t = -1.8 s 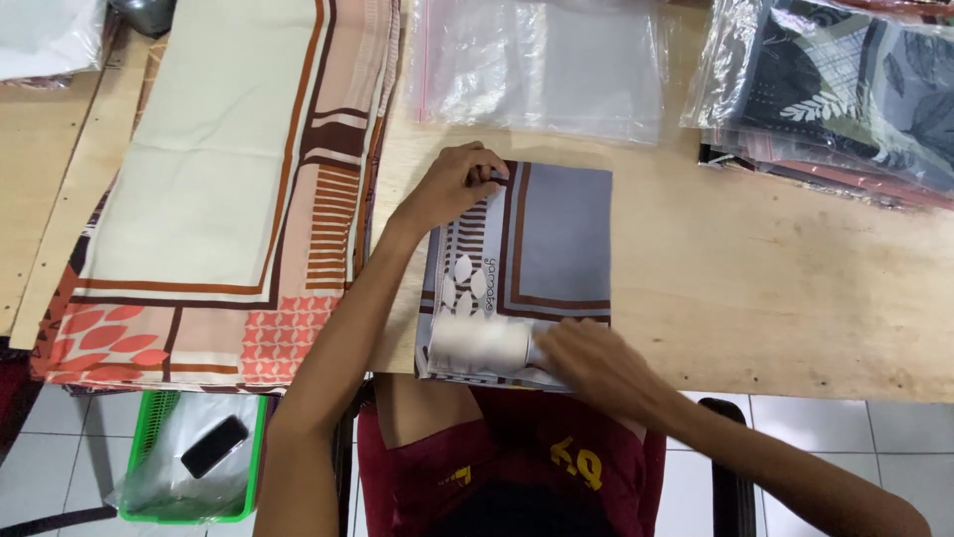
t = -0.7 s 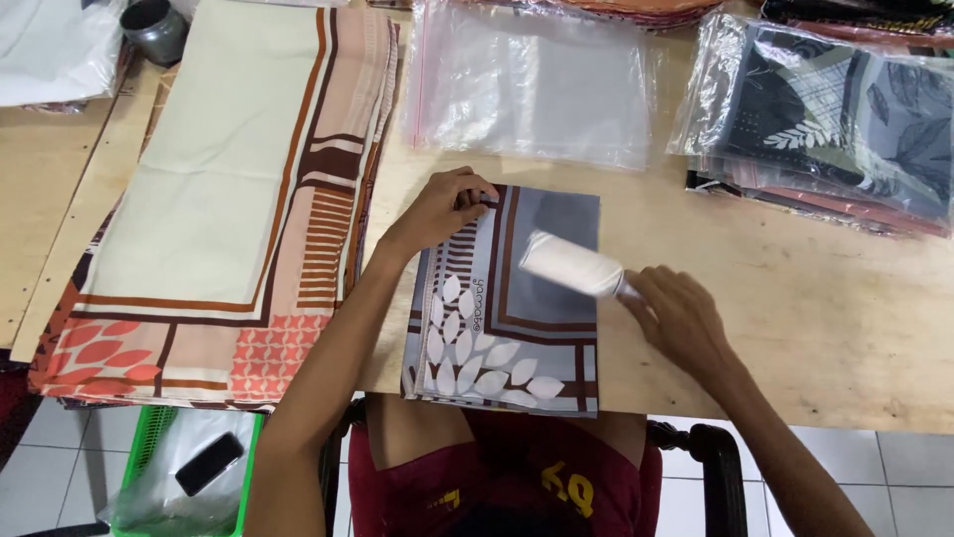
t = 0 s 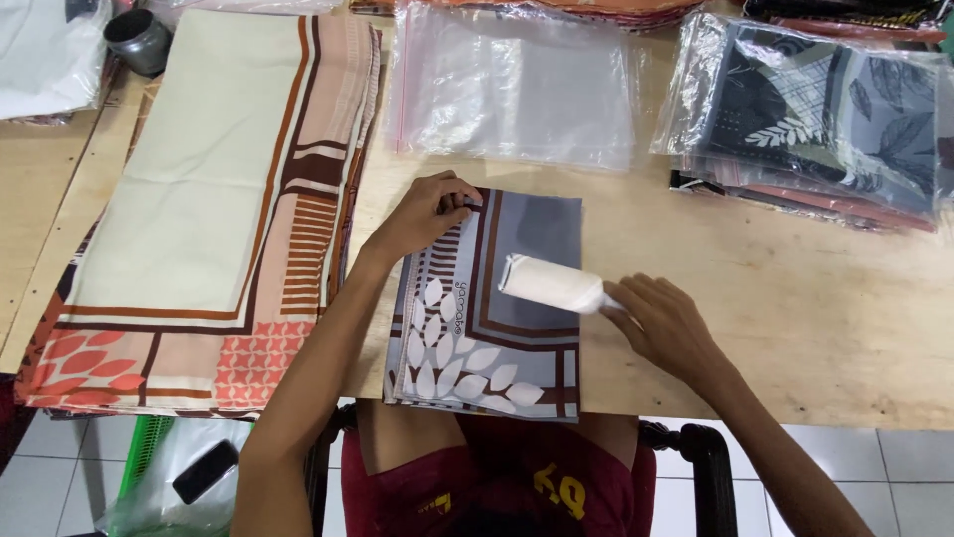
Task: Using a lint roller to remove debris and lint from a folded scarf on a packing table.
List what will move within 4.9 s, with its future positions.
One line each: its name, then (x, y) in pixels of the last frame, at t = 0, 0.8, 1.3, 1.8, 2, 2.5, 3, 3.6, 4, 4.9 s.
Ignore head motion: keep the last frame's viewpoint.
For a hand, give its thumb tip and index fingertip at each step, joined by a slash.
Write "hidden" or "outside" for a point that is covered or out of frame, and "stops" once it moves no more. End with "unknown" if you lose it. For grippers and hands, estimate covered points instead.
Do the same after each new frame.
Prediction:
white lint roller: (556, 285) (577, 280) (556, 219) (578, 218) (559, 231) (570, 224) (572, 185) (506, 199) (443, 263) (439, 365)
left hand: (469, 209)/(479, 197) (554, 341)/(588, 332) (569, 415)/(613, 383) (565, 407)/(612, 382) (564, 406)/(612, 380) (564, 410)/(613, 381) (582, 436)/(615, 385) (569, 446)/(593, 376) (466, 199)/(483, 200) (460, 219)/(473, 205)
right hand: (603, 319)/(600, 301) (625, 314)/(622, 294) (605, 233)/(600, 222) (624, 240)/(623, 219) (608, 244)/(602, 225) (617, 244)/(612, 225) (611, 217)/(610, 198) (550, 220)/(551, 204) (496, 276)/(491, 261) (494, 364)/(489, 352)

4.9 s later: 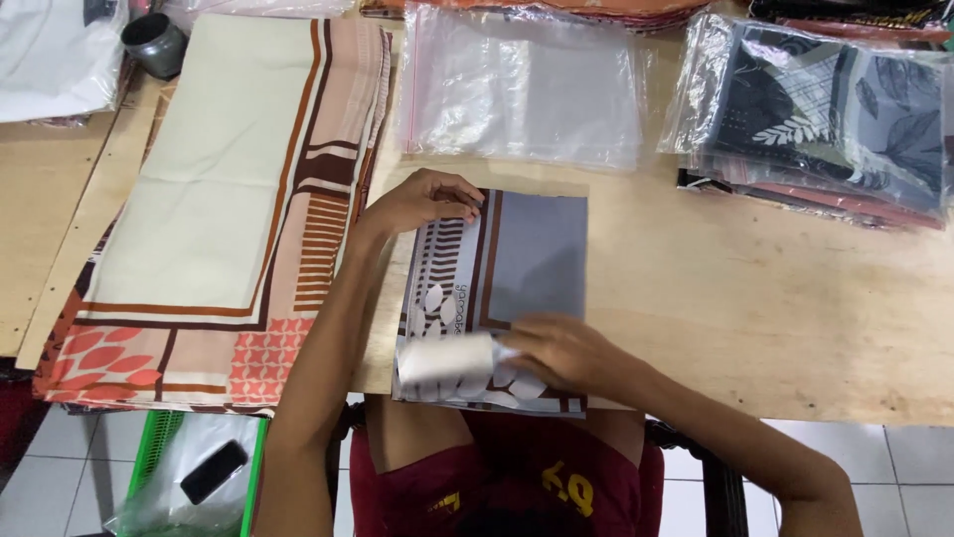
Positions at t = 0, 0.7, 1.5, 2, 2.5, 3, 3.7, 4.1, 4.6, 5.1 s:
white lint roller: (450, 359) (448, 392) (452, 373) (451, 409) (533, 216) (555, 228) (544, 257) (557, 174) (532, 226) (515, 253)
left hand: (471, 216)/(483, 202) (469, 220)/(482, 203) (469, 222)/(481, 202) (472, 222)/(482, 203) (476, 215)/(482, 203) (581, 443)/(625, 389) (586, 429)/(624, 387) (578, 422)/(623, 387) (564, 412)/(619, 386) (562, 421)/(618, 389)
right hand: (505, 359)/(499, 347) (504, 390)/(507, 375) (510, 370)/(506, 356) (507, 400)/(508, 383) (583, 246)/(575, 229) (603, 246)/(600, 227) (597, 267)/(589, 247) (598, 198)/(597, 178) (580, 240)/(578, 225) (567, 260)/(560, 241)

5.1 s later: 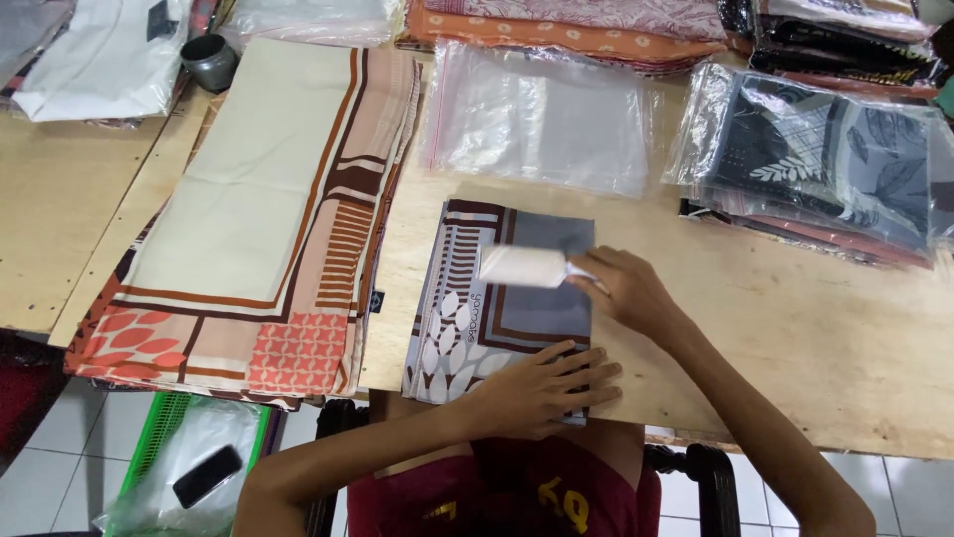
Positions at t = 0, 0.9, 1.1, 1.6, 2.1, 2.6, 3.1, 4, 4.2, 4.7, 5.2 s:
white lint roller: (525, 267) (544, 266) (548, 222) (581, 198) (554, 246) (688, 254) (596, 193) (478, 201) (486, 200) (489, 202) (515, 250)
folded gray patterned scarf: (504, 307) (504, 307) (504, 307) (505, 304) (506, 305) (550, 351) (531, 300) stops
left hand: (563, 429)/(618, 398) (567, 429)/(611, 395) (563, 428)/(610, 396) (578, 425)/(588, 398) (552, 391)/(578, 385) (479, 357)/(498, 358) (468, 219)/(461, 183) (537, 384)/(552, 325) (520, 360)/(533, 310) (499, 350)/(510, 307) (512, 238)/(498, 200)
right hand: (573, 276)/(567, 259) (591, 276)/(587, 263) (585, 237)/(588, 223) (603, 257)/(613, 243) (590, 268)/(590, 259) (697, 268)/(700, 248) (620, 228)/(630, 213) (521, 219)/(518, 208) (530, 229)/(524, 214) (531, 228)/(529, 216) (527, 301)/(516, 303)

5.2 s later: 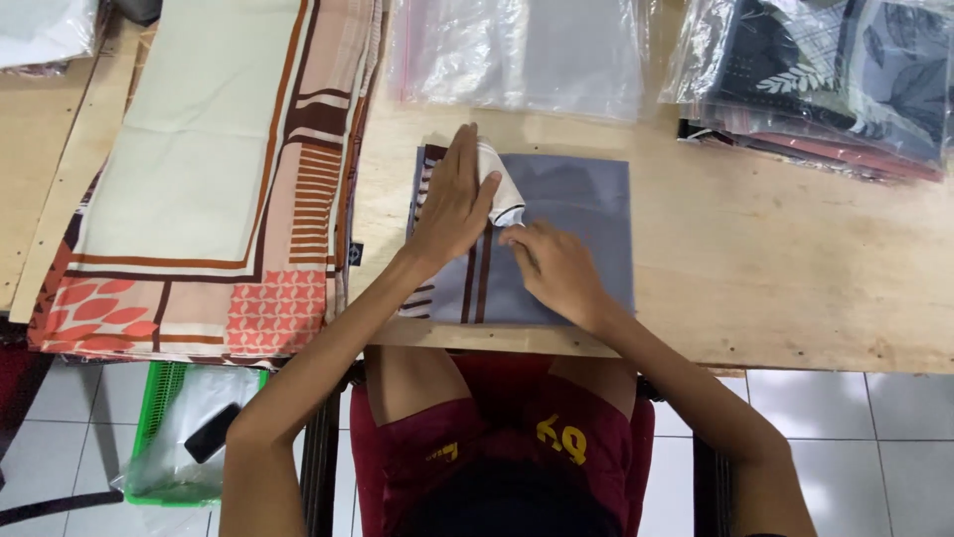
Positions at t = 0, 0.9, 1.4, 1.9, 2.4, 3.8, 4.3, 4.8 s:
white lint roller: (499, 186) (526, 264) (597, 269) (544, 296) (565, 293) (599, 284) (634, 222) (602, 171)
left hand: (495, 173)/(477, 130) (477, 209)/(474, 173) (506, 261)/(495, 218) (507, 268)/(497, 220) (509, 263)/(502, 216) (508, 258)/(501, 220) (607, 340)/(628, 298) (620, 371)/(656, 314)
right hand: (516, 242)/(504, 244) (538, 346)/(521, 336) (593, 346)/(577, 336) (556, 371)/(542, 361) (578, 374)/(563, 364) (597, 358)/(584, 345) (681, 274)/(690, 244) (655, 187)/(648, 169)

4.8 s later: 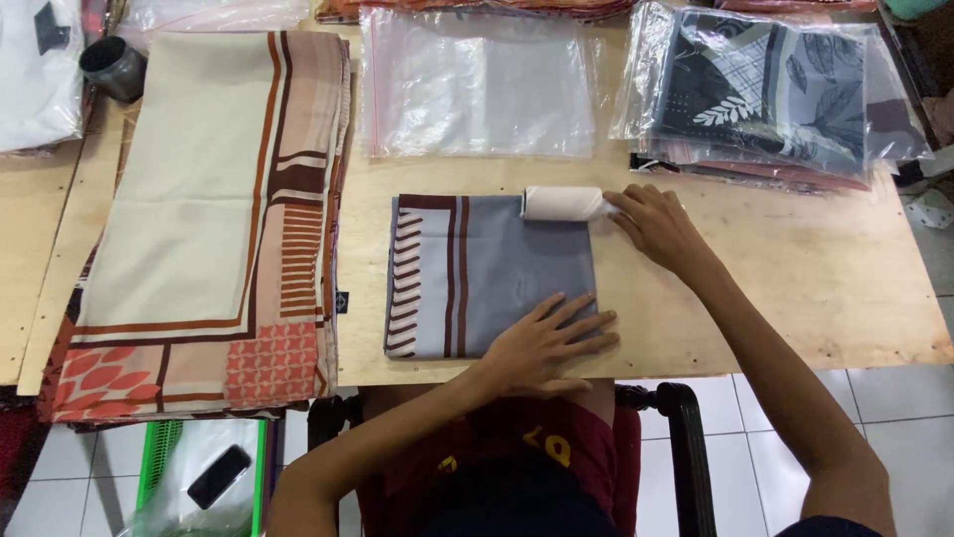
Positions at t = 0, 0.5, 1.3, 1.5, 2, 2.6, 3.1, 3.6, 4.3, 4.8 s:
white lint roller: (565, 204) (549, 212) (543, 192) (542, 233) (558, 161) (565, 231) (545, 303) (512, 290) (487, 299) (454, 284)
left hand: (593, 393)/(620, 337) (594, 394)/(620, 338) (592, 389)/(616, 339) (594, 388)/(612, 339) (606, 380)/(604, 340) (564, 370)/(571, 372) (469, 391)/(484, 382) (483, 378)/(510, 360) (484, 387)/(528, 361) (477, 399)/(526, 362)
right hand: (613, 216)/(606, 201) (593, 223)/(588, 209) (590, 211)/(586, 196) (592, 243)/(587, 228) (586, 200)/(590, 177) (601, 262)/(601, 248) (591, 332)/(595, 316) (556, 318)/(565, 309) (539, 303)/(532, 283) (505, 281)/(495, 259)

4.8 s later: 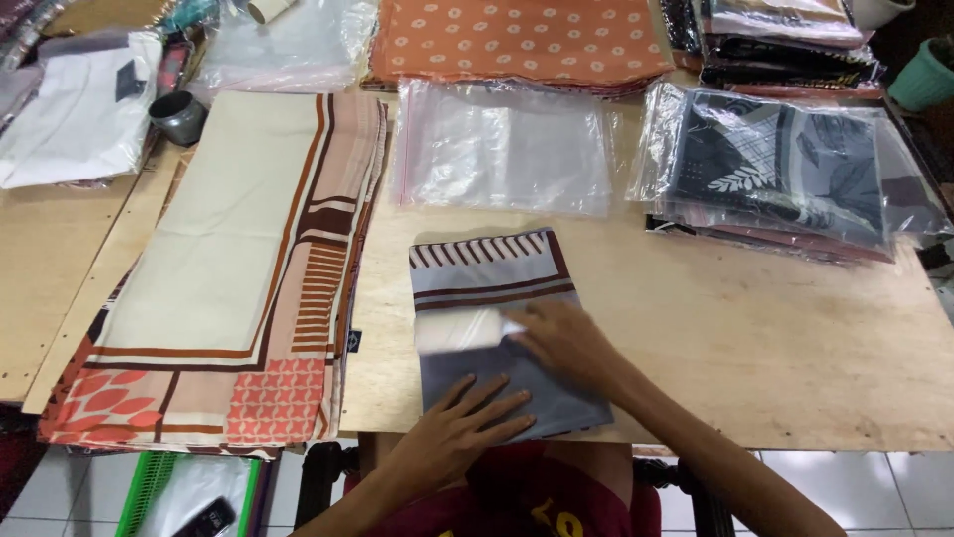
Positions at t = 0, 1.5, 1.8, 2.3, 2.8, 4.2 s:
white lint roller: (462, 330) (453, 297) (466, 291) (458, 305) (467, 291) (490, 279)
left hand: (477, 455)/(532, 416) (482, 434)/(526, 415) (487, 436)/(528, 416) stops
right hand: (514, 330)/(506, 307) (503, 302)/(497, 281) (514, 298)/(507, 276) (511, 312)/(501, 289) (518, 299)/(513, 278) (538, 290)/(534, 272)

